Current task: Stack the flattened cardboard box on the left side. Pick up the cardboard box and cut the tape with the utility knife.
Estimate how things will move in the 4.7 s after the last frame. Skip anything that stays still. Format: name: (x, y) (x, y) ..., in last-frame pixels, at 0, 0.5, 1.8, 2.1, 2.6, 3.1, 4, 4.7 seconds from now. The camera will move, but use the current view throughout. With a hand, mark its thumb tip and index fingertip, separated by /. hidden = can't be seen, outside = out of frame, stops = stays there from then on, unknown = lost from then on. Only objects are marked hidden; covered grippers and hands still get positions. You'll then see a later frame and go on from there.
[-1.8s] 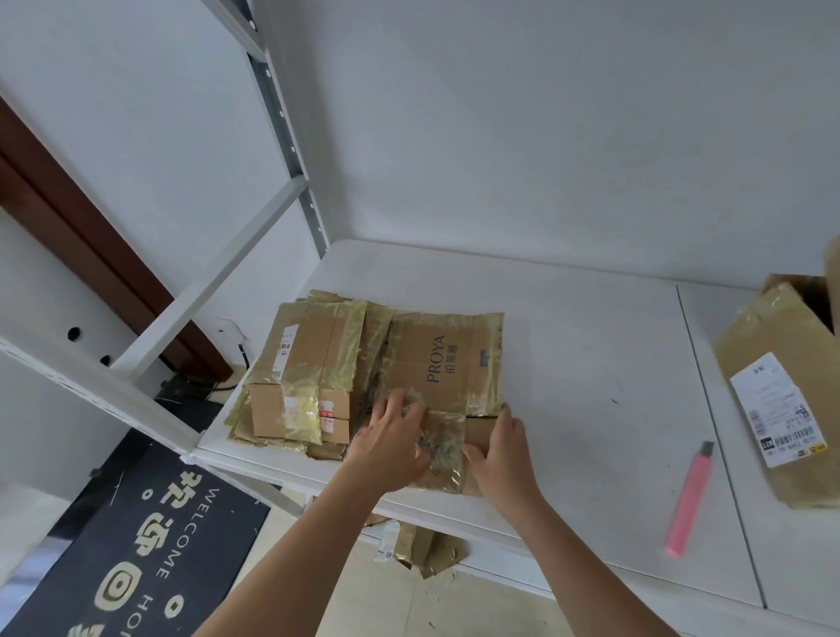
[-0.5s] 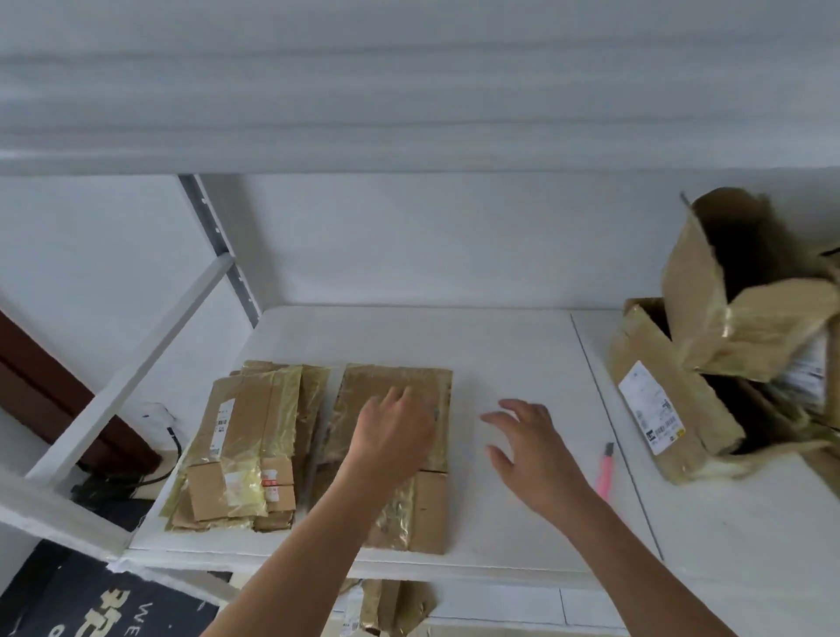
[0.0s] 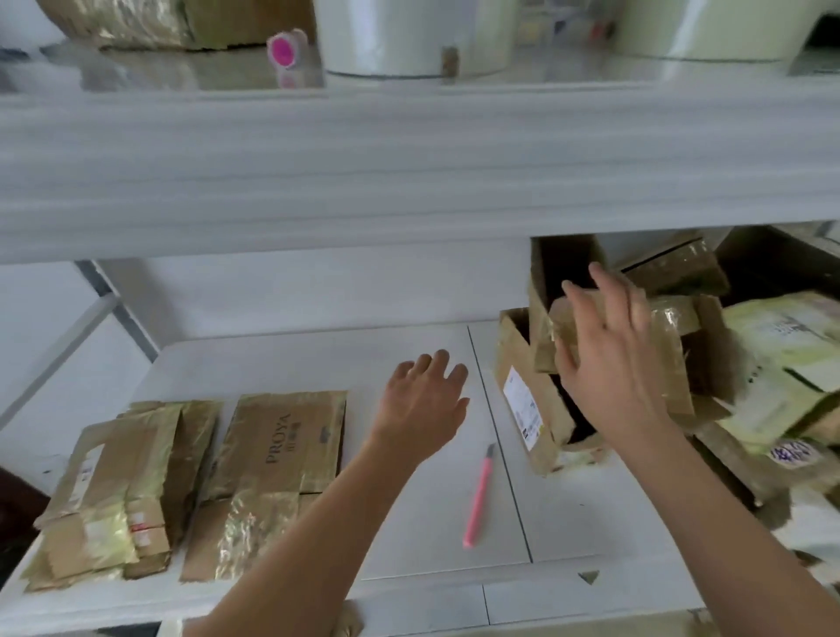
pink utility knife: (479, 496) (479, 496) (486, 522) (507, 423) (450, 395) (429, 406) (541, 498) (608, 463)
narrow taped cardboard box with rounded flaps: (567, 296) (577, 282) (396, 468) (449, 475) (453, 479) (448, 488) (438, 477) (453, 454)
left hand: (456, 407)/(448, 381) (469, 410)/(458, 384) (420, 467)/(386, 432) (455, 478)/(428, 443) (449, 490)/(396, 422) (439, 506)/(397, 425) (435, 503)/(388, 427) (477, 476)/(458, 418)
right hand: (567, 343)/(574, 290) (562, 341)/(566, 333) (530, 540)/(510, 507) (488, 406)/(495, 405) (419, 392)/(426, 401) (399, 399)/(407, 404) (490, 500)/(513, 509) (566, 450)/(569, 450)

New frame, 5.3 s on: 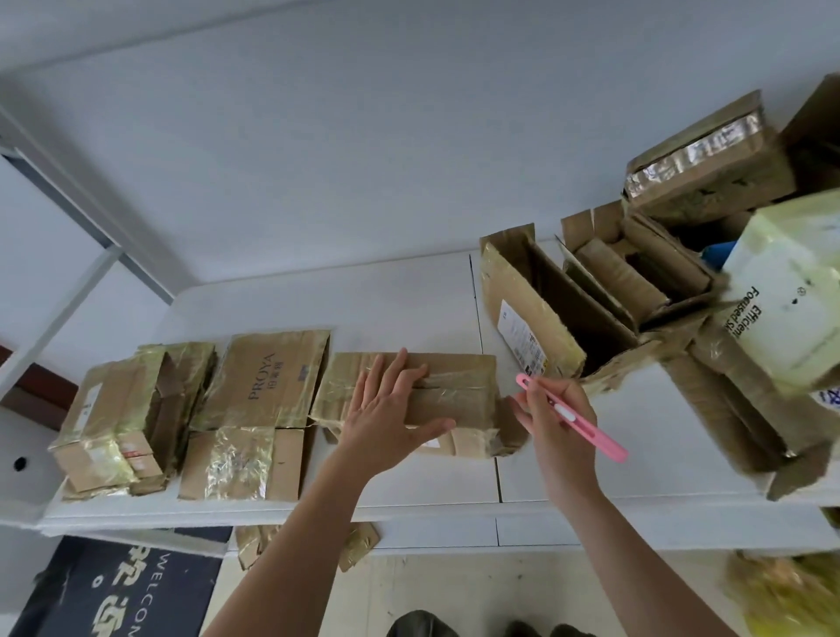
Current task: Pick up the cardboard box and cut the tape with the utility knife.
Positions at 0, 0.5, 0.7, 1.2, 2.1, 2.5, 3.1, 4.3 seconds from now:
pink utility knife: (571, 416) (554, 412) (557, 433) (563, 431) (561, 409) (571, 405) (533, 362) (557, 408)
narrow taped cardboard box with rounded flaps: (423, 401) (421, 402) (422, 402) (419, 402) (459, 396) (420, 397) (417, 434) (414, 441)
left hand: (454, 419)/(425, 359) (451, 419)/(423, 360) (450, 417)/(422, 360) (453, 418)/(424, 362) (465, 358)/(403, 380) (433, 401)/(386, 327) (427, 442)/(403, 355) (424, 445)/(404, 360)
right hand: (531, 386)/(530, 390) (514, 379)/(514, 388) (516, 403)/(511, 410) (517, 398)/(522, 406) (520, 378)/(520, 382) (531, 365)/(531, 366) (492, 343)/(492, 353) (507, 399)/(514, 409)

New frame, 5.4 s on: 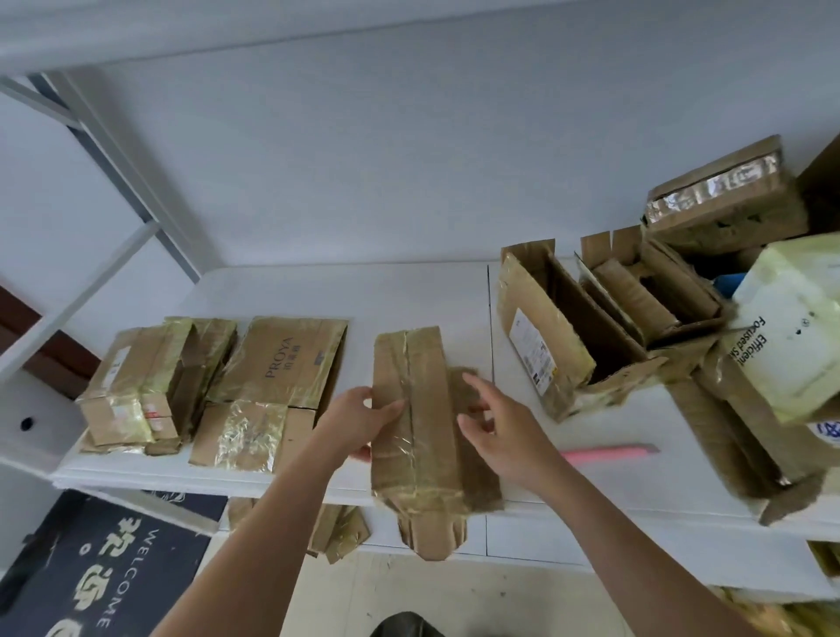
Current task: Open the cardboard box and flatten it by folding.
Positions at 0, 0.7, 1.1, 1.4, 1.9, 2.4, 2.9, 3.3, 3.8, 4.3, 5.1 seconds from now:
narrow taped cardboard box with rounded flaps: (423, 431) (396, 428) (400, 429) (402, 428) (402, 421) (407, 425) (396, 421) (414, 365) (406, 370) (395, 368) (392, 397)
left hand: (404, 399)/(385, 396) (366, 402)/(362, 389) (364, 404)/(365, 394) (360, 405)/(362, 392) (362, 405)/(342, 379) (384, 397)/(358, 376) (342, 398)/(345, 406) (354, 336)/(354, 357) (362, 369)/(269, 335) (278, 396)/(279, 357) (319, 406)/(323, 398)
right hand: (453, 411)/(458, 369) (373, 413)/(414, 353) (387, 403)/(413, 355) (409, 395)/(416, 358) (436, 395)/(418, 362) (421, 425)/(423, 384) (429, 428)/(429, 394) (439, 340)/(472, 269) (491, 341)/(480, 338) (499, 345)/(463, 313) (451, 388)/(454, 359)

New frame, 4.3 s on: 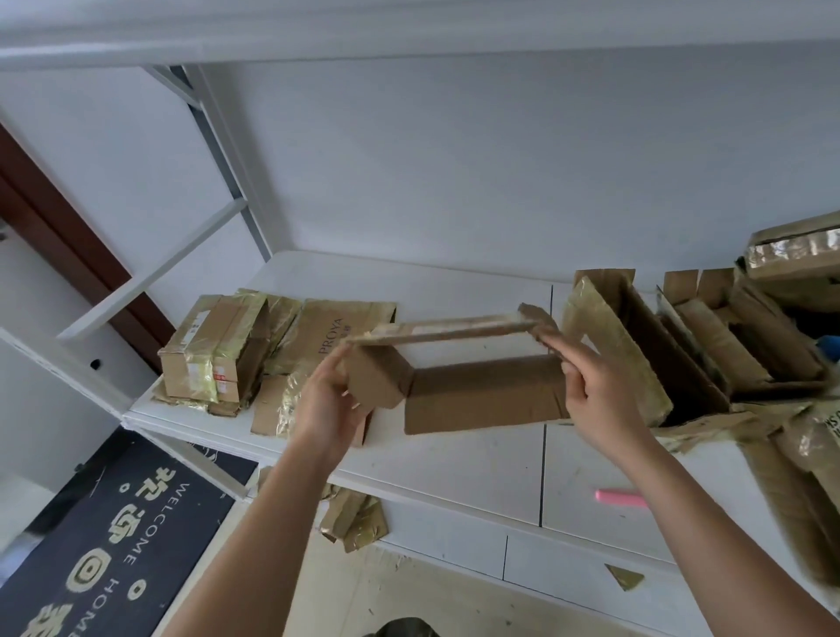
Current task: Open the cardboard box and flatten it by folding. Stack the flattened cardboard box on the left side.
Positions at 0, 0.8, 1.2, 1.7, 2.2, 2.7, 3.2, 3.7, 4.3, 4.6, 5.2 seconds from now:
narrow taped cardboard box with rounded flaps: (459, 374) (445, 401) (404, 327) (336, 344) (359, 365) (379, 334) (335, 362) (334, 378) stops
left hand: (344, 381)/(349, 344) (376, 398)/(381, 390) (350, 391)/(348, 379) (304, 398)/(283, 365) (329, 389)/(300, 365) (326, 366)/(303, 351) (302, 358)/(308, 354) (339, 422)/(337, 378) (329, 429)/(335, 372) (330, 419)/(334, 374) (457, 357)/(462, 321)
right hand: (571, 370)/(539, 331) (507, 403)/(514, 375) (430, 375)/(494, 332) (368, 386)/(380, 336) (398, 391)/(403, 342) (421, 362)/(421, 311) (376, 388)/(374, 341) (366, 413)/(377, 375) (345, 422)/(354, 375) (348, 409)/(352, 374) (576, 375)/(588, 342)

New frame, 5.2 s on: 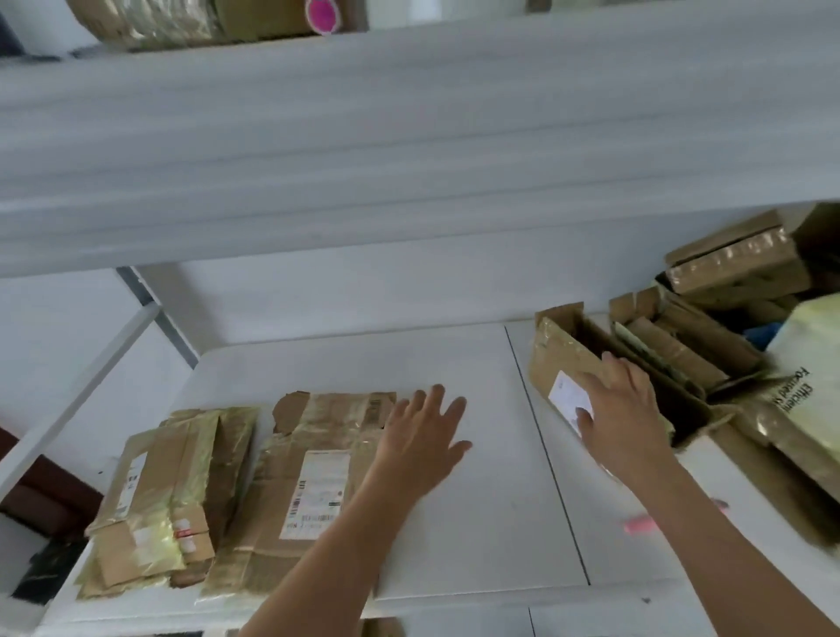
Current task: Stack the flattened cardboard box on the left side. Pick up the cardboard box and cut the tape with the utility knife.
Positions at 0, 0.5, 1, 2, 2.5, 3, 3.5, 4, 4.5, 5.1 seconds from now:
pink utility knife: (643, 523) (643, 523) (643, 523) (623, 417) (545, 344) (529, 363) (533, 356) (530, 362) (582, 419) (691, 463)
taped cardboard box with shipping label: (604, 381) (569, 395) (483, 440) (508, 446) (534, 447) (539, 444) (541, 443) (537, 449) (523, 449) (531, 450)
left hand: (470, 433)/(461, 392) (555, 417)/(534, 379) (531, 394)/(512, 377) (553, 399)/(484, 378) (544, 420)/(495, 387) (540, 417)/(501, 384) (545, 413)/(503, 381) (548, 413)/(500, 383) (536, 416)/(497, 385) (552, 415)/(504, 389)
right hand: (580, 417)/(580, 382) (618, 394)/(600, 359) (547, 437)/(524, 431) (656, 433)/(662, 432) (546, 338)/(542, 343) (535, 363)/(531, 364) (537, 344)/(547, 360) (537, 352)/(549, 367) (588, 413)/(609, 432) (714, 433)/(697, 446)

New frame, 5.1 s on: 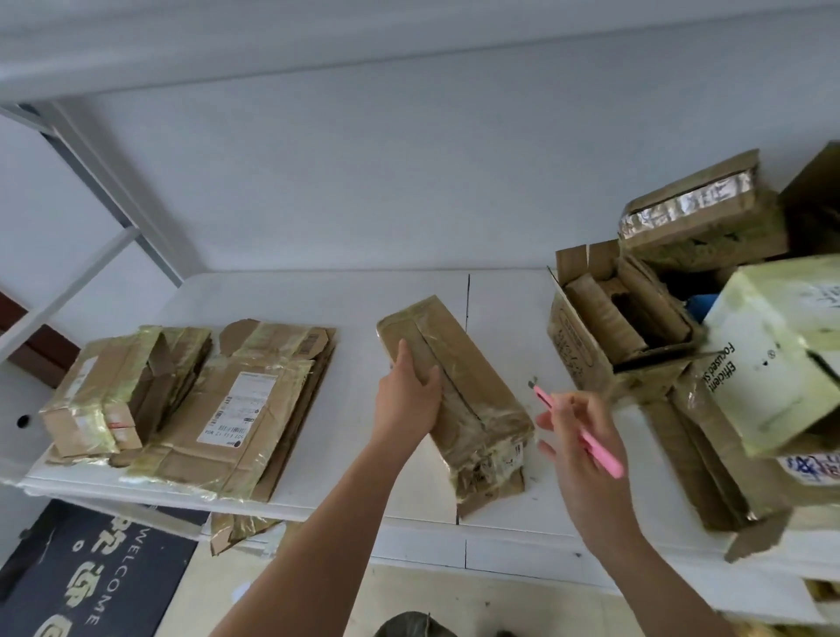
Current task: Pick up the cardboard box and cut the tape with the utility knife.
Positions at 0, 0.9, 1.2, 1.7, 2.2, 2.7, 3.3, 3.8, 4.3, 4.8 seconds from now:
pink utility knife: (577, 429) (564, 392) (558, 389) (542, 390) (544, 440) (570, 444) (554, 446) (525, 426) (541, 421) (536, 419)
taped cardboard box with shipping label: (455, 398) (417, 393) (418, 395) (414, 405) (409, 424) (409, 429) (407, 429) (405, 430) (406, 431) (410, 423)
left hand: (434, 363)/(400, 332) (446, 362)/(431, 336) (441, 357)/(430, 350) (435, 374)/(422, 360) (435, 389)/(422, 374) (438, 396)/(422, 377) (434, 390)/(424, 376) (432, 387)/(424, 382) (435, 385)/(424, 387) (429, 384)/(424, 378)
right hand: (556, 398)/(546, 409) (537, 364)/(535, 362) (528, 367)/(529, 374) (508, 377)/(515, 389) (511, 422)/(516, 433) (530, 427)/(537, 440) (511, 432)/(524, 444) (485, 420)/(490, 423) (499, 422)/(501, 425) (500, 419)/(508, 417)

